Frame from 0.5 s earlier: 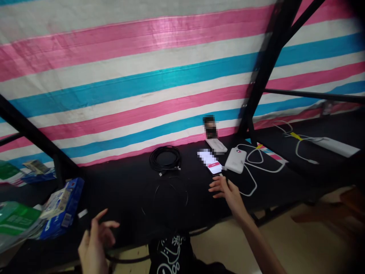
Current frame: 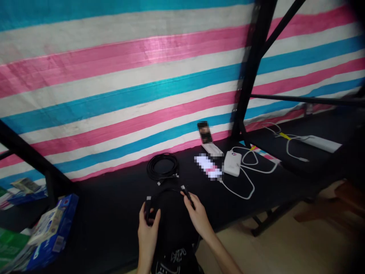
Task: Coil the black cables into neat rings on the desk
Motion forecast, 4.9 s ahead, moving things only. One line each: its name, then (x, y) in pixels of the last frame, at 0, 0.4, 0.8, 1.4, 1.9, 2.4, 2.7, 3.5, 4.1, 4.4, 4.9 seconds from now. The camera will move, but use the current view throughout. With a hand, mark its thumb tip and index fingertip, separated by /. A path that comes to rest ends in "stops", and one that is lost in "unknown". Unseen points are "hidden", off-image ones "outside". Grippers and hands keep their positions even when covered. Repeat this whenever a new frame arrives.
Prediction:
thick black HDMI cable: (168, 213) (167, 201) (169, 190) (171, 181) (156, 159) (165, 164) (163, 163) (167, 174) (168, 175) (168, 173) (163, 169)
right hand: (184, 197)/(181, 192) (189, 197)/(185, 185) (190, 186)/(192, 171) (186, 170)/(180, 177) (169, 152)/(168, 155) (177, 156)/(176, 156) (178, 153)/(176, 156) (178, 157)/(176, 164) (177, 161)/(186, 169) (177, 157)/(185, 165) (173, 162)/(174, 167)

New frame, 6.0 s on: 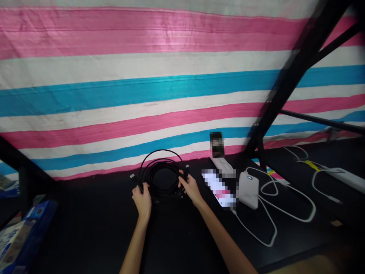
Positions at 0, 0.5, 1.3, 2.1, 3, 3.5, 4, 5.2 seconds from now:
thick black HDMI cable: (164, 177) (167, 179) (164, 190) (162, 189) (160, 208) (158, 198) (159, 203) (164, 182)
left hand: (146, 183)/(148, 188) (151, 184)/(147, 182) (142, 193)/(142, 192) (139, 212)/(104, 205) (158, 186)/(157, 197) (133, 206)/(90, 211) (142, 200)/(138, 218) (150, 188)/(147, 183)
right hand: (179, 176)/(179, 171) (184, 177)/(183, 175) (186, 174)/(187, 183) (186, 177)/(192, 187) (181, 183)/(188, 192) (179, 183)/(182, 193) (180, 186)/(180, 196) (182, 178)/(181, 185)

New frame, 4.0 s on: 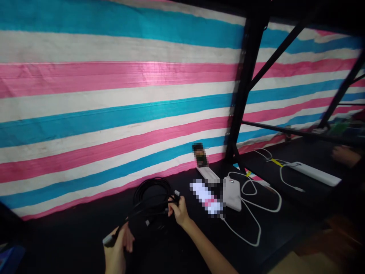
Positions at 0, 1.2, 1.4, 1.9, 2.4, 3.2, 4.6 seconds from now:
thick black HDMI cable: (147, 219) (153, 198) (153, 201) (152, 198) (153, 197) (153, 197) (97, 223)
coiled black cable bundle: (152, 196) (152, 196) (152, 196) (152, 196) (152, 196) (152, 196) (103, 219)
left hand: (129, 219)/(125, 241) (138, 207)/(135, 202) (138, 207)/(136, 204) (137, 204)/(136, 203) (124, 206)/(127, 207) (124, 207)/(125, 209) (93, 250)/(97, 237)
right hand: (167, 199)/(169, 209) (170, 191)/(170, 199) (170, 191)/(170, 198) (170, 191)/(170, 190) (176, 188)/(175, 188) (179, 191)/(176, 191) (176, 194)/(172, 195)

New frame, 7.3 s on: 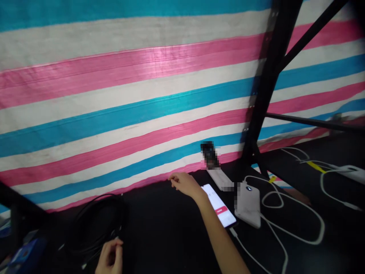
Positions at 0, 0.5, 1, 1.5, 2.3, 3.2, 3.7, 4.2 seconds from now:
thick black HDMI cable: (94, 227) (94, 227) (95, 227) (96, 222) (94, 224) (96, 231) (93, 231) (84, 241)
coiled black cable bundle: (100, 224) (100, 224) (101, 222) (103, 221) (102, 221) (100, 228) (99, 227) (95, 231)
right hand: (173, 180)/(168, 182) (176, 196)/(167, 195) (198, 220)/(184, 222) (181, 212)/(169, 212) (167, 206)/(158, 209) outside outside outside

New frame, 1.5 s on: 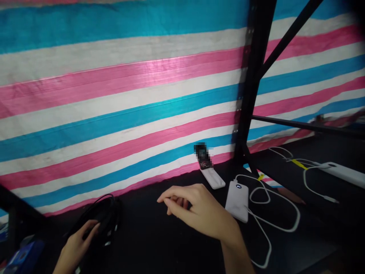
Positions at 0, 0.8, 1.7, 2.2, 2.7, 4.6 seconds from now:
thick black HDMI cable: (94, 222) (92, 224) (94, 230) (91, 231) (83, 240) (86, 238)
coiled black cable bundle: (101, 221) (100, 222) (98, 227) (97, 226) (93, 231) (100, 225)
left hand: (98, 227)/(98, 225) (90, 222)/(91, 218) (106, 259)/(110, 251) (101, 242)/(99, 234) (99, 236)/(102, 232) (100, 211)/(97, 225)
right hand: (167, 201)/(158, 202) (157, 199)/(150, 202) outside outside outside outside

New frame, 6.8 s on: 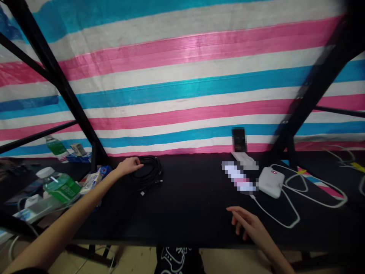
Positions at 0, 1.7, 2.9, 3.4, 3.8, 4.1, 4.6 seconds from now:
left hand: (144, 165)/(139, 166) (127, 154)/(128, 156) (154, 160)/(153, 159) unknown

